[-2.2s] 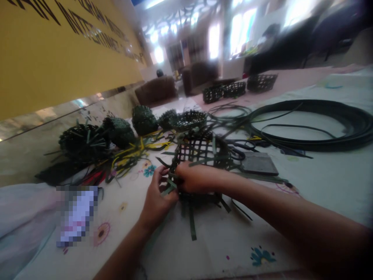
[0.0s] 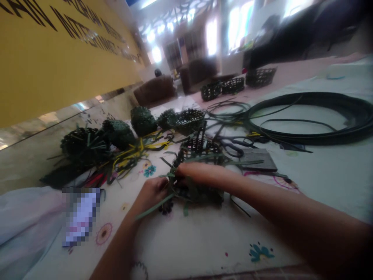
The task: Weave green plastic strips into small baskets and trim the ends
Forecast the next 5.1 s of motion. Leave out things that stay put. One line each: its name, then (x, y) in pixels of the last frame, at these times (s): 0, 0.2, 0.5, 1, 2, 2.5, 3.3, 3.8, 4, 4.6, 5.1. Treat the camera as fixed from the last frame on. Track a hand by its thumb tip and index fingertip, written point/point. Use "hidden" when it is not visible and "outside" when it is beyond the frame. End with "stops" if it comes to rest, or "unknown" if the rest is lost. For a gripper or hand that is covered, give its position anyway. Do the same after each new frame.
unfinished green woven basket: (199, 170) (199, 170) (199, 170) (192, 171) (172, 190) (172, 194) (177, 193) (177, 192) (176, 185) (173, 173) (170, 173)
left hand: (171, 187)/(167, 193) (164, 185)/(164, 190) (133, 167)/(128, 164) (150, 162)/(164, 157) (141, 166)/(147, 165) (156, 182)/(165, 179) (162, 187)/(166, 195) (156, 199)/(159, 196) (160, 202)/(160, 204) (168, 194)/(166, 195) (180, 192)/(173, 173)
right hand: (180, 184)/(179, 184) (181, 184)/(179, 182) (182, 183)/(178, 182) (177, 194)/(176, 193) (158, 173)/(164, 183) (180, 198)/(177, 192) (231, 203)/(226, 185) (214, 222)/(213, 209) (209, 219)/(221, 229) (203, 207)/(205, 213) (213, 186)/(220, 197)

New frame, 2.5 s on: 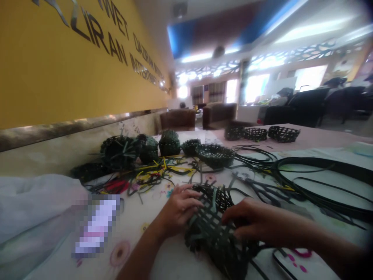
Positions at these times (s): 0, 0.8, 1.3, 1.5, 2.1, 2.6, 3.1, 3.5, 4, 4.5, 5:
unfinished green woven basket: (217, 227) (224, 228) (220, 227) (213, 218) (209, 204) (210, 203) (207, 203) (206, 203) (204, 197) stops
left hand: (198, 209)/(206, 208) (201, 215)/(201, 226) (189, 227)/(192, 226) (194, 233)/(193, 235) (203, 225)/(200, 227) (218, 227)/(214, 205) (226, 214)/(226, 215) (227, 211)/(226, 212) (220, 200)/(220, 203) (216, 199)/(215, 202) (223, 205)/(222, 207)
right hand: (231, 235)/(222, 227) (300, 261)/(293, 236) (278, 278)/(272, 262) (266, 273)/outside (240, 256)/(242, 266) (261, 233)/(268, 249) (259, 218)/(268, 232) (244, 238)/(246, 246) (236, 232)/(239, 240) (241, 200)/(238, 206) (242, 205)/(240, 217)

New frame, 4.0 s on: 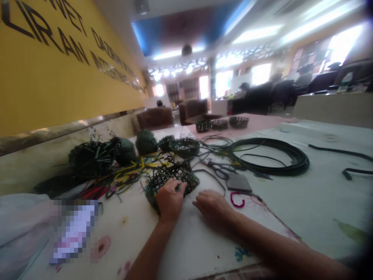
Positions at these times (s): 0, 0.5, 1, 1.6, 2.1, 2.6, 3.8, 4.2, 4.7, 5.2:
right hand: (196, 204)/(200, 209) (195, 178)/(194, 183) (196, 182)/(197, 191) (200, 188)/(198, 192) (200, 188)/(200, 192) (200, 187)/(201, 194) (196, 189)/(194, 189) (202, 181)/(198, 196) (189, 208)/(200, 217) (207, 178)/(219, 194)

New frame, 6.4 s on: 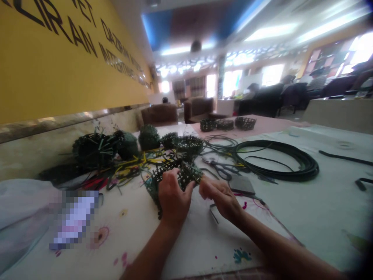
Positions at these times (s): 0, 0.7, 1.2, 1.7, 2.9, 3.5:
left hand: (190, 181)/(180, 170) (191, 186)/(187, 174) (188, 184)/(185, 173) (187, 183)/(182, 173) (193, 188)/(188, 177) (191, 190)/(191, 179)
right hand: (204, 183)/(209, 200) (210, 174)/(219, 194) (188, 207)/(198, 214) (209, 178)/(203, 189) unknown

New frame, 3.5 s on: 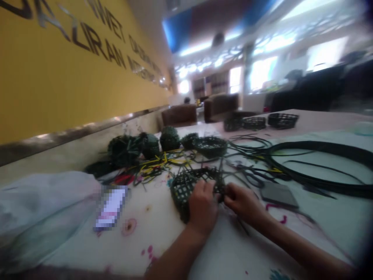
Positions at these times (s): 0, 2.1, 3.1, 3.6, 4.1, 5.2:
left hand: (216, 195)/(216, 183) (215, 192)/(213, 185) (211, 195)/(214, 186) (210, 193)/(209, 184) (211, 195)/(211, 187) (204, 189)/(206, 180)

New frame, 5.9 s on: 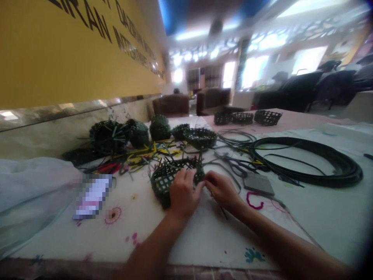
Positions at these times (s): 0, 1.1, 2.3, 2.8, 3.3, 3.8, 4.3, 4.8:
left hand: (198, 181)/(196, 172) (196, 182)/(195, 178) (194, 177)/(193, 176) (189, 174)/(188, 173) (193, 179)/(192, 176) (194, 180)/(194, 178) (191, 175)/(189, 174) (190, 175)/(188, 173)
right hand: (205, 182)/(207, 185) (203, 175)/(208, 181) (211, 171)/(212, 180) (204, 178)/(211, 187) (208, 173)/(209, 180) (208, 171)/(210, 178) (214, 167)/(216, 174) (208, 176)/(209, 188)

